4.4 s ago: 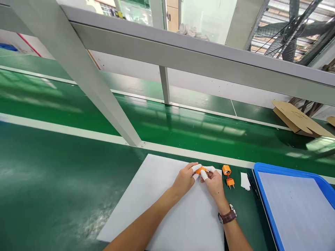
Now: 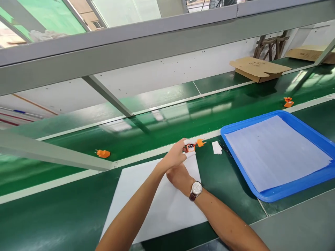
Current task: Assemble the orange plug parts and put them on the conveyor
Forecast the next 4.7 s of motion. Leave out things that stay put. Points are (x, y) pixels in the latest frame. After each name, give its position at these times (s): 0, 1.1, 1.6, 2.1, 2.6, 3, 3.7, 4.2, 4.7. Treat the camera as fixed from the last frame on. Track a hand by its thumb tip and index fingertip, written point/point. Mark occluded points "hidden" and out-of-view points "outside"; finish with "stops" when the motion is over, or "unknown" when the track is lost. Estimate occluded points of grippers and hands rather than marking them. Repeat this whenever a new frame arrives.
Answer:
orange plug adapter: (193, 146) (151, 162) (147, 164) (149, 164) (154, 164) (152, 163) (149, 162) (155, 162) (155, 166)
left hand: (193, 153)/(196, 145) (162, 164)/(163, 158) (163, 163)/(164, 157) (166, 164)/(165, 156) (169, 167)/(169, 158) (170, 166)/(169, 158) (167, 164)/(166, 155) (165, 163)/(164, 155) (168, 166)/(168, 159)

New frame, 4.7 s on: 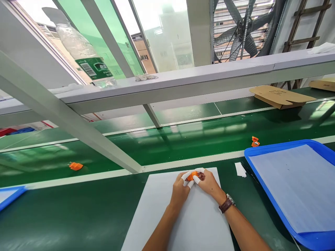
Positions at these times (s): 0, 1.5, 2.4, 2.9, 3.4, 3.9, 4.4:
orange plug adapter: (193, 176) (184, 159) (173, 154) stops
orange plug adapter: (255, 142) (255, 142) (233, 148) (229, 152) (192, 174) (181, 173) (187, 172)
left hand: (191, 180)/(192, 172) (185, 162)/(181, 157) (222, 156)/(220, 149) (207, 157)/(207, 150) (190, 174)/(190, 168) (189, 174)/(191, 171) (194, 178)/(194, 171)
right hand: (195, 176)/(193, 172) (197, 171)/(196, 175) (200, 180)/(196, 179) (196, 171)/(196, 173) (193, 177)/(193, 171) (194, 177)/(192, 176) (196, 175)/(193, 173)

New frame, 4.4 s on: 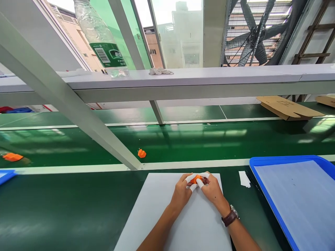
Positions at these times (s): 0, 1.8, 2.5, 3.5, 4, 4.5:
orange plug adapter: (197, 180) (185, 154) (113, 160) stops
left hand: (196, 183)/(197, 175) (181, 158)/(178, 151) (200, 169)/(202, 166) (200, 166)/(203, 166) stops
right hand: (199, 180)/(196, 177) (200, 187)/(195, 188) (202, 185)/(199, 188) (201, 181)/(200, 181) stops

